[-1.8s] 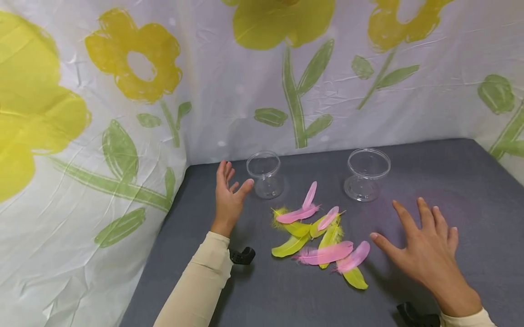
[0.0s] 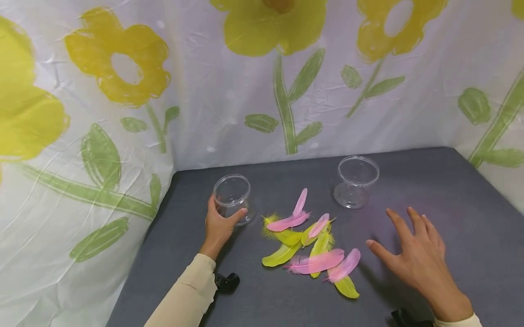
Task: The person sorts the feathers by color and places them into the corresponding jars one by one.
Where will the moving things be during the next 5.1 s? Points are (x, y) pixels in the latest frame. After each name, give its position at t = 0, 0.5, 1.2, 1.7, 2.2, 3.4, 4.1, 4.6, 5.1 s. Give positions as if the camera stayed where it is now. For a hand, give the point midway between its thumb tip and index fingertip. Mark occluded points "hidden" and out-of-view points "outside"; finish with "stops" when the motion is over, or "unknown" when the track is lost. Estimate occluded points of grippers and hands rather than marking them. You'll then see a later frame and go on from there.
clear plastic jar: (235, 200) (223, 229) (224, 239) stops
pink feather: (345, 266) (345, 266) (345, 266) (343, 269) (344, 270) (345, 270) (340, 234) (285, 206) (242, 208)
left hand: (227, 199) (216, 228) (217, 238) stops
right hand: (373, 226) (384, 215) (357, 231) (348, 248) (359, 237) (352, 251) (348, 215) (294, 188) (249, 192)

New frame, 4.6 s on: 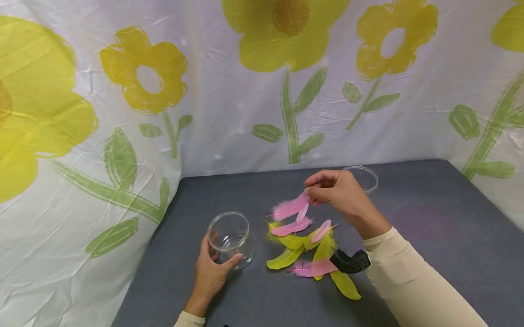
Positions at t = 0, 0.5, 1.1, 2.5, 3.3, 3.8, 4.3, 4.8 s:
pink feather: (291, 207) (250, 210) (235, 234) (239, 249) stops
broad pink feather: (316, 268) (316, 268) (316, 268) (316, 268) (316, 268) (320, 266) (325, 258) (323, 232)
right hand: (300, 190) (257, 194) (235, 218) (330, 207) (341, 240) (335, 252) (338, 243) (331, 219)

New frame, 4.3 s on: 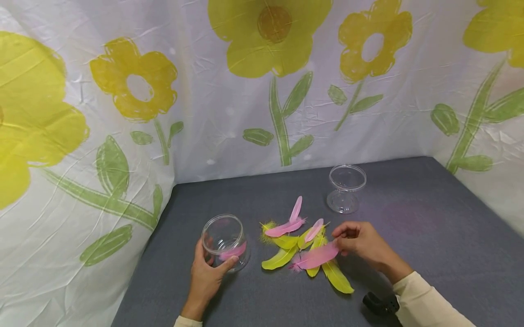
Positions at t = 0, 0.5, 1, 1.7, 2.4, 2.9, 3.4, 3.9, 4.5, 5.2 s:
broad pink feather: (318, 255) (313, 230) (271, 213) (226, 229) (232, 250) hidden hidden hidden hidden hidden
long pink feather: (285, 228) (285, 228) (285, 228) (285, 228) (285, 228) (285, 228) (285, 228) (285, 228) (285, 228) (279, 214)
right hand: (329, 240) (321, 217) (281, 198) (229, 212) (224, 228) (240, 214) (278, 187) (304, 198) (300, 213) (299, 200)

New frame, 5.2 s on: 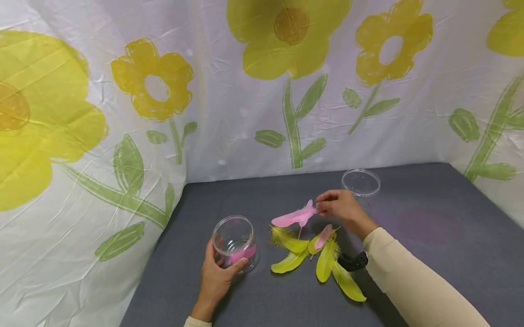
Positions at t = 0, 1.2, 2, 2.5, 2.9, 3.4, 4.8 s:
long pink feather: (293, 217) (237, 236) (246, 242) stops
slim pale pink feather: (307, 210) (307, 210) (307, 210) (307, 210) (307, 210) (307, 213) (304, 189)
right hand: (311, 203) (248, 213) (243, 219) (270, 186) (297, 176) (306, 193) (301, 174)

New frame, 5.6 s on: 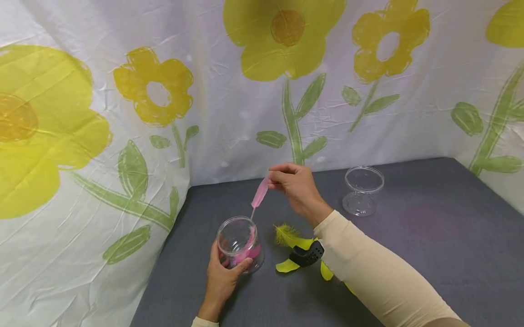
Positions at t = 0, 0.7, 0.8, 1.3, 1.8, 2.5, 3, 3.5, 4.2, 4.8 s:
slim pale pink feather: (260, 193) (238, 227) (238, 232) (246, 243) (249, 237) hidden hidden hidden hidden hidden
right hand: (264, 172) (237, 206) (236, 210) (235, 220) (262, 195) (325, 184) (327, 208) (327, 217) (332, 222) (332, 219)

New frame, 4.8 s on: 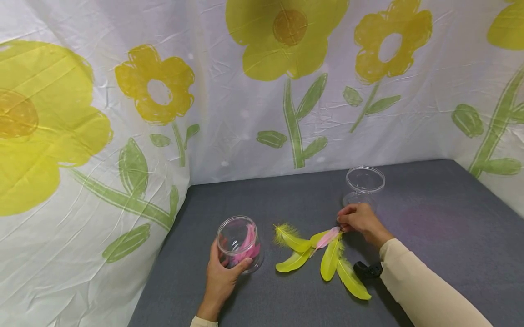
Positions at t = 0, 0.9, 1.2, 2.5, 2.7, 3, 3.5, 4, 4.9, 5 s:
clear plastic jar: (241, 244) (240, 245) (241, 244) (240, 245) (240, 244) (240, 245) (240, 244) (245, 232) (255, 201) (256, 201)
small pale pink feather: (328, 237) (327, 223) (322, 208) (241, 226) (246, 239) (247, 242) (250, 236) hidden hidden hidden
left hand: (232, 244) (232, 244) (232, 244) (232, 244) (232, 244) (231, 243) (232, 243) (238, 231) (247, 199) (247, 198)
right hand: (332, 219) (328, 206) (322, 195) (238, 211) (238, 222) (237, 224) (249, 222) (273, 218) (304, 230) (305, 230)

